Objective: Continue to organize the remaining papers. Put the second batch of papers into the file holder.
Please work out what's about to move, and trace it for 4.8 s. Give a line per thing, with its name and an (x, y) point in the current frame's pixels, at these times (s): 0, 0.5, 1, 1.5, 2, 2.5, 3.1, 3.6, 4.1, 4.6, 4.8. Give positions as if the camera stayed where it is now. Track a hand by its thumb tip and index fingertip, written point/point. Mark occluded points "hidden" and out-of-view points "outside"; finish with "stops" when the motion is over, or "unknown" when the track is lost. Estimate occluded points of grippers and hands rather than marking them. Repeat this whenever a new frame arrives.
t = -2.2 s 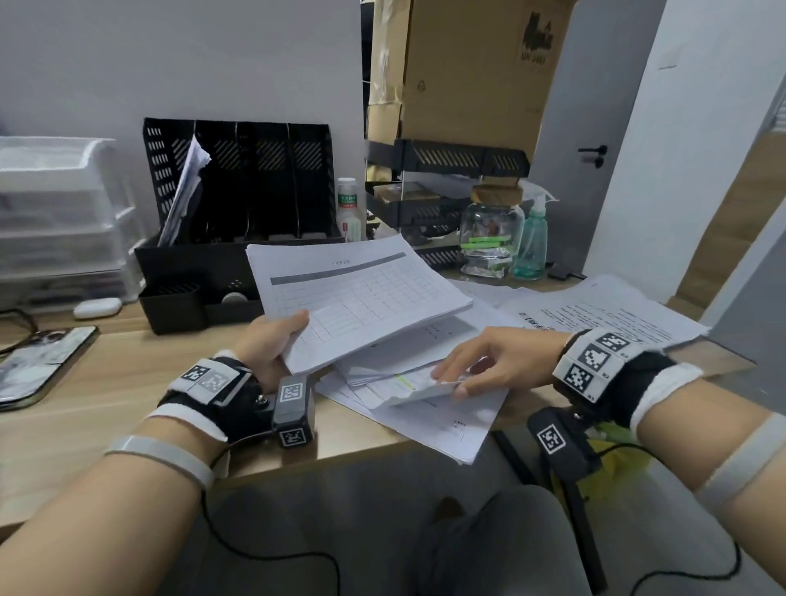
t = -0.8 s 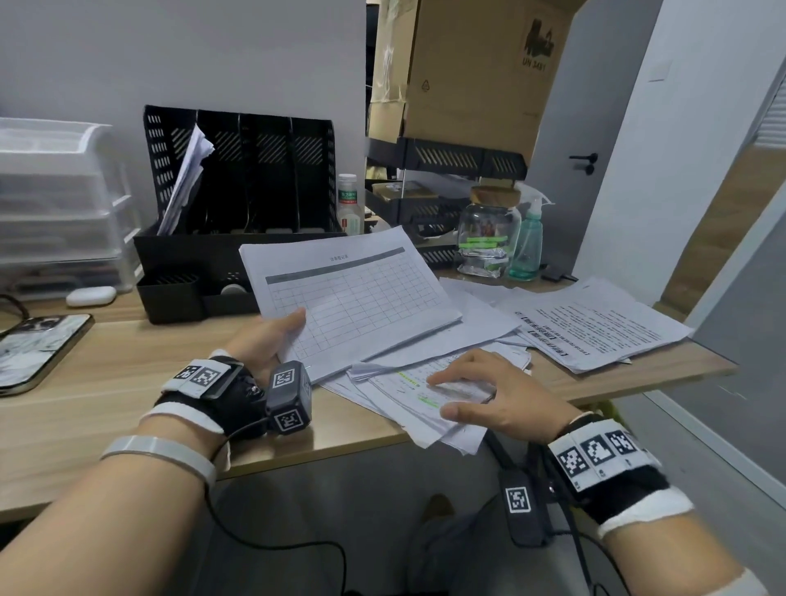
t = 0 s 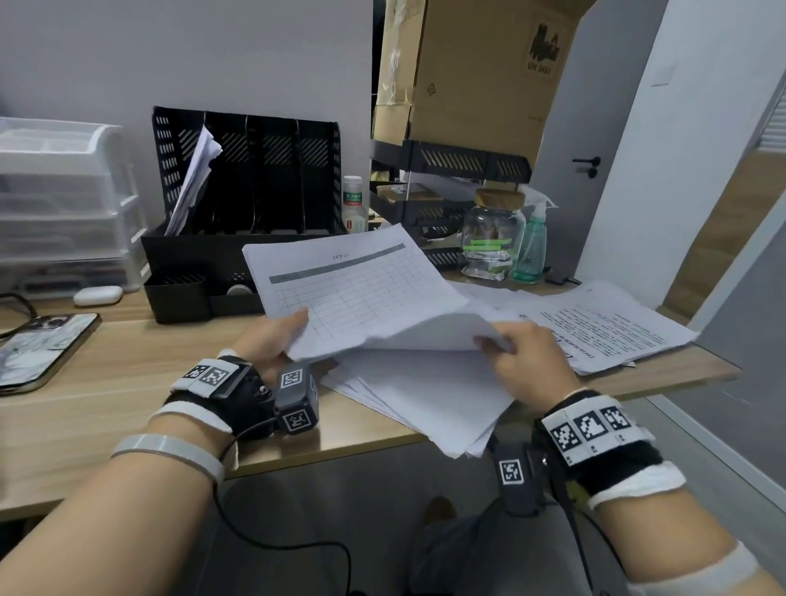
paper stack with printed table: (350, 289) (318, 291) (333, 301) (294, 273) (303, 282) (314, 269) (297, 315) hidden hidden hidden hidden
papers with highlighted notes: (430, 375) (466, 254) (532, 199) (356, 332) (383, 315) (398, 329) (399, 297) (389, 258) (385, 257) (386, 268) (389, 270)
left hand: (307, 309)/(318, 313) (298, 309)/(312, 307) (302, 307)/(317, 307) (309, 309)/(324, 315) (320, 337)/(332, 313) (321, 323)/(329, 307) (301, 290)/(327, 303) (322, 280)/(331, 263) (323, 257)/(323, 252) (319, 240)/(315, 236) (316, 237)/(315, 233)
right hand: (480, 341)/(477, 355) (540, 177)/(557, 203) (660, 124)/(672, 154) (381, 303)/(365, 312) (362, 378)/(354, 353) (452, 289)/(466, 263) (483, 282)/(479, 278) (445, 265)/(458, 253) (459, 254)/(459, 244) stops

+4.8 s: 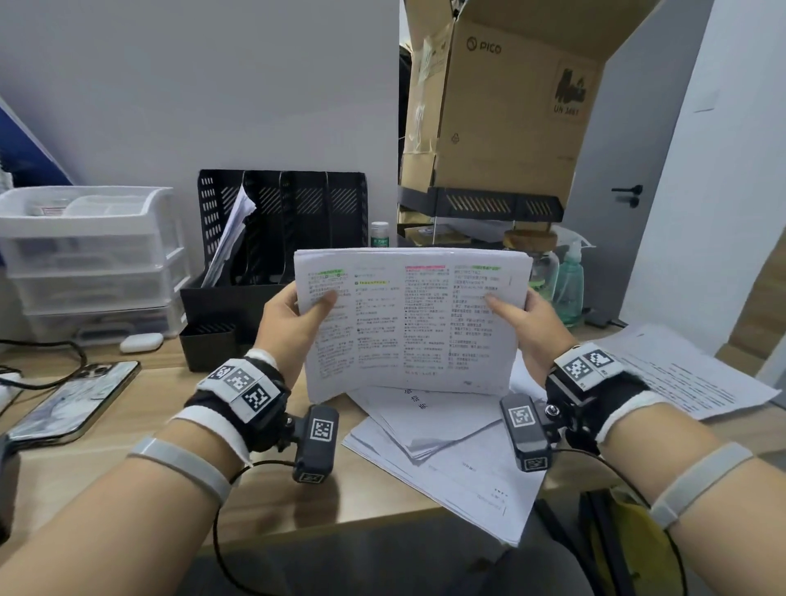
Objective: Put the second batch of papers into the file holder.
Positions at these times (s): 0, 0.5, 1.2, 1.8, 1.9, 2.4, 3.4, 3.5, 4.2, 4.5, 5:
papers with highlighted notes: (411, 322) (407, 324) (392, 252) (315, 172) (316, 170) (316, 192) (259, 171) (254, 169) (258, 201) (258, 220) (263, 228)
left hand: (337, 292)/(337, 286) (347, 321)/(348, 316) (335, 310)/(340, 269) (311, 232)/(283, 214) (267, 239)/(255, 219) (218, 242)/(203, 225) (265, 243)/(242, 216) (272, 247)/(249, 217) (264, 263)/(246, 228) (283, 278)/(259, 260) (345, 313)/(333, 320)
right hand: (484, 298)/(486, 289) (471, 336)/(465, 322) (416, 214)/(411, 217) (322, 133)/(312, 119) (319, 134)/(309, 120) (318, 151)/(325, 146) (263, 155)/(257, 142) (254, 165)/(246, 143) (259, 205)/(246, 166) (260, 241)/(242, 197) (357, 281)/(343, 279)

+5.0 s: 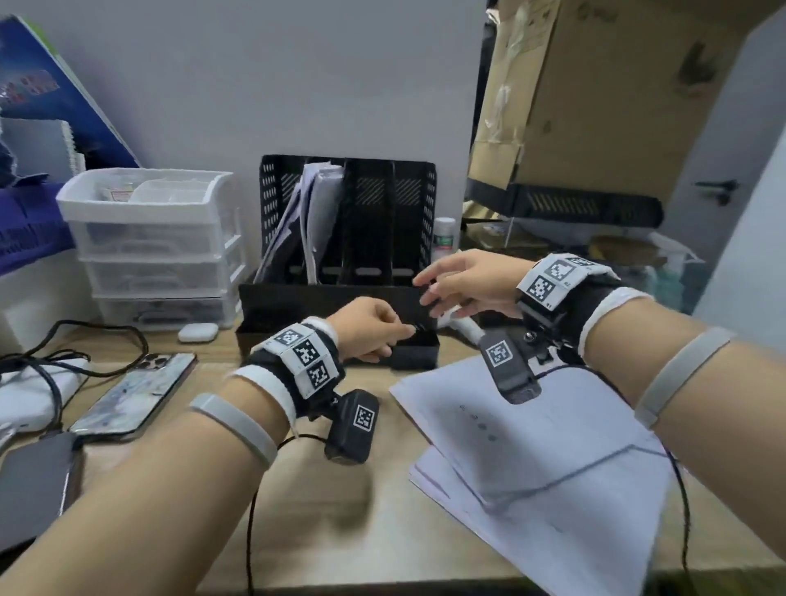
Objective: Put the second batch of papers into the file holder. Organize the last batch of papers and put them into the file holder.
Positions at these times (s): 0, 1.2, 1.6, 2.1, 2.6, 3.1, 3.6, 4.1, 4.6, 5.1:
contract papers with title page: (522, 424) (507, 372) (526, 334) (532, 313) (596, 304) (687, 385) (680, 412) (627, 398) (533, 327) (504, 286)
left hand: (411, 325)/(397, 331) (412, 355)/(422, 359) (438, 380)/(449, 374) (441, 345)/(463, 335) (497, 329)/(511, 309) (546, 367)/(536, 375) (561, 402)/(551, 403) (557, 385)/(555, 389) (480, 325)/(491, 309) (462, 209)/(469, 216)
right hand: (430, 293)/(412, 287) (622, 378)/(619, 379) (652, 376)/(642, 375) (641, 377)/(636, 348) (724, 381)/(724, 356) outside outside outside/(768, 450) (731, 456)/(724, 449) (602, 335)/(631, 279)

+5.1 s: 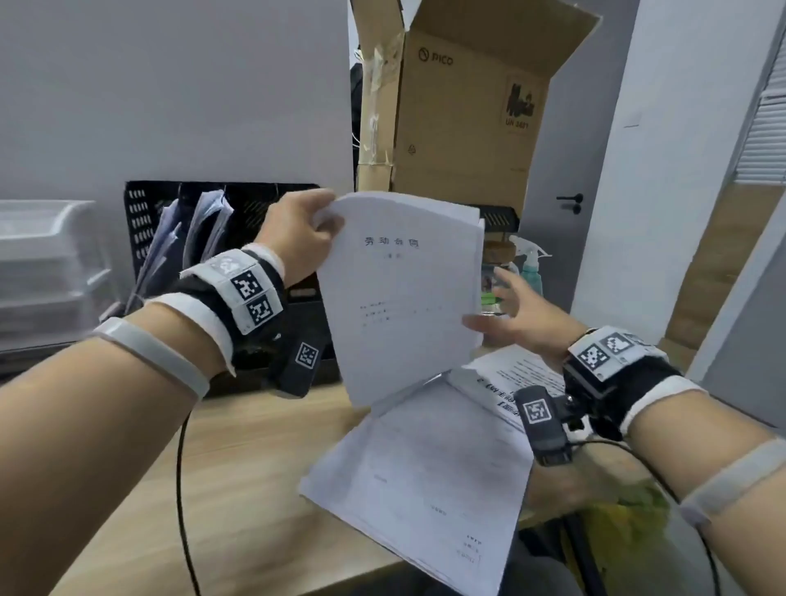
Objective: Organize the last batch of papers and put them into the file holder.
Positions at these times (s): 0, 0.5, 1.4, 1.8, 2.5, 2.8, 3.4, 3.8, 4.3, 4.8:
contract papers with title page: (403, 295) (528, 295) (480, 310) (426, 334) (385, 274) (372, 283) (352, 271) (347, 283) (361, 298) (338, 295)
white printed form sheets: (430, 479) (430, 479) (357, 355) (333, 284) (366, 133) (356, 155) hidden hidden hidden hidden
left hand: (334, 221)/(341, 228) (377, 409)/(363, 379) (347, 292)/(342, 287) (340, 250)/(343, 251) (340, 276)/(313, 259) (314, 291)/(315, 277) (288, 297)/(299, 294) (297, 311)/(306, 299) (305, 316)/(297, 308) (314, 342)/(323, 345)
right hand: (465, 321)/(488, 272) (565, 289)/(573, 294) (518, 261)/(535, 276) (432, 275)/(427, 283) (430, 267)/(428, 265) (428, 286)/(454, 245) (412, 299)/(410, 296) (403, 315)/(402, 302) (402, 324)/(410, 308) (372, 307)/(400, 288)

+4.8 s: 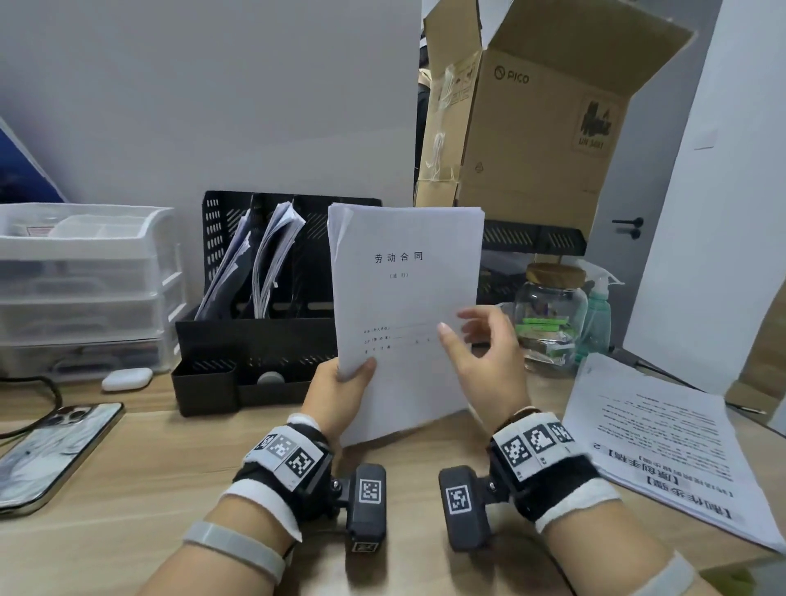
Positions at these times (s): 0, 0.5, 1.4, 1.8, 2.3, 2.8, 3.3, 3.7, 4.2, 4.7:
contract papers with title page: (403, 313) (375, 270) (336, 202) (316, 243) (332, 270) stops
text papers with bold heading: (669, 442) (669, 442) (669, 442) (669, 442) (669, 442) (675, 443) (671, 412) (607, 344) (477, 311) (433, 260)
left hand: (374, 359)/(383, 364) (368, 337)/(362, 292) (340, 288)/(309, 256) (323, 291)/(310, 265) (503, 364)/(504, 361) (594, 427)/(577, 431) (607, 394)/(603, 339) (586, 311)/(582, 325) (439, 270)/(441, 288) (452, 297)/(421, 268)
right hand: (442, 329)/(470, 311) (355, 250)/(359, 227) (339, 191)/(344, 185) (319, 268)/(305, 240) (500, 319)/(485, 311) (733, 494)/(735, 464) (765, 419)/(723, 402) (672, 285)/(640, 286) (539, 285)/(565, 276) (440, 215)/(429, 220)

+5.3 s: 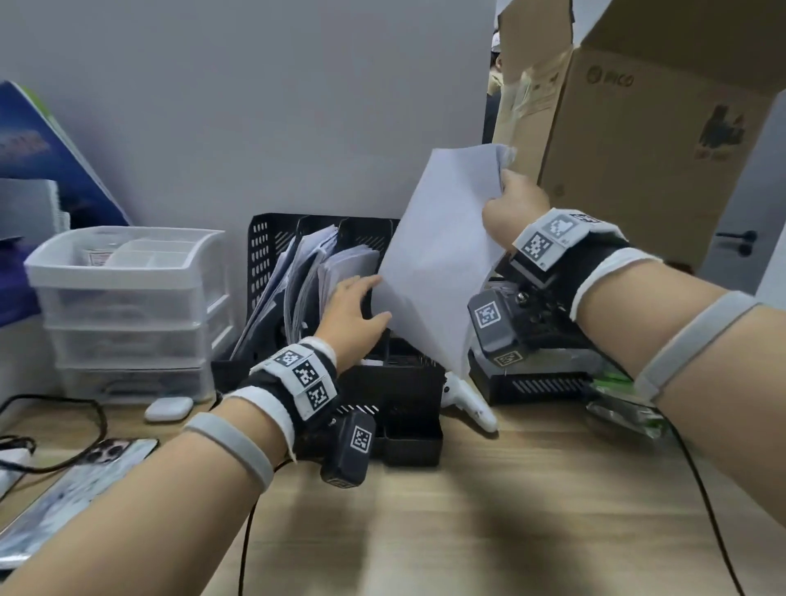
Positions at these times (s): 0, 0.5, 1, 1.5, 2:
text papers with bold heading: (442, 252) (473, 254) (463, 248) (426, 245) (404, 280)
left hand: (385, 313)/(378, 275) (424, 337)/(429, 303) (467, 338)/(445, 302) (424, 321)/(407, 277) (412, 323)/(402, 288)
right hand: (498, 204)/(483, 190) (513, 193)/(501, 187) (491, 188)/(481, 181) (438, 229)/(436, 213) (387, 296)/(393, 273)

